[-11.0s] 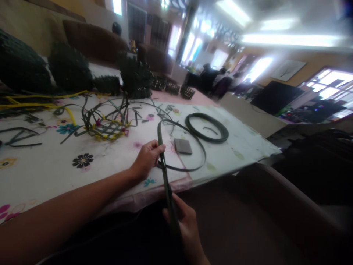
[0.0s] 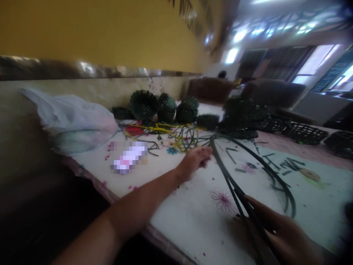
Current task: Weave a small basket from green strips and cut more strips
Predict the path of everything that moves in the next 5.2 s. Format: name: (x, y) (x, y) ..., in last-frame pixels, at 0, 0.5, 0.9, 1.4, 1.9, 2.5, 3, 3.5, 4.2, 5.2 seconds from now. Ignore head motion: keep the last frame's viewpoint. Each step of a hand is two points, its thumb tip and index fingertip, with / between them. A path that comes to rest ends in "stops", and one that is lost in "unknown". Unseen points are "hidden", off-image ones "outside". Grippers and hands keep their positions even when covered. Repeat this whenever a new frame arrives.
long dark green strips: (241, 179) (222, 178) (226, 183) (227, 181) (221, 178) (224, 181) (223, 181) (221, 180) (222, 181) (218, 177)
left hand: (213, 150)/(213, 154) (214, 151)/(206, 155) (215, 153)/(209, 156) (217, 154)/(209, 158) (211, 149)/(202, 153) (217, 155)/(208, 158) (216, 153)/(205, 157) (213, 151)/(203, 156) (214, 152)/(204, 157) (212, 149)/(202, 153)

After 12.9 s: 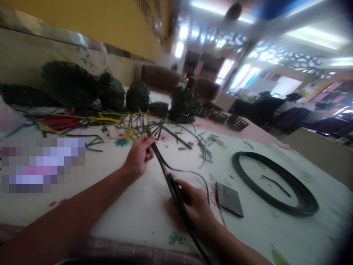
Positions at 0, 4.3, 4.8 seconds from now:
left hand: (158, 138)/(148, 144) (169, 158)/(174, 164) (168, 156)/(173, 160)

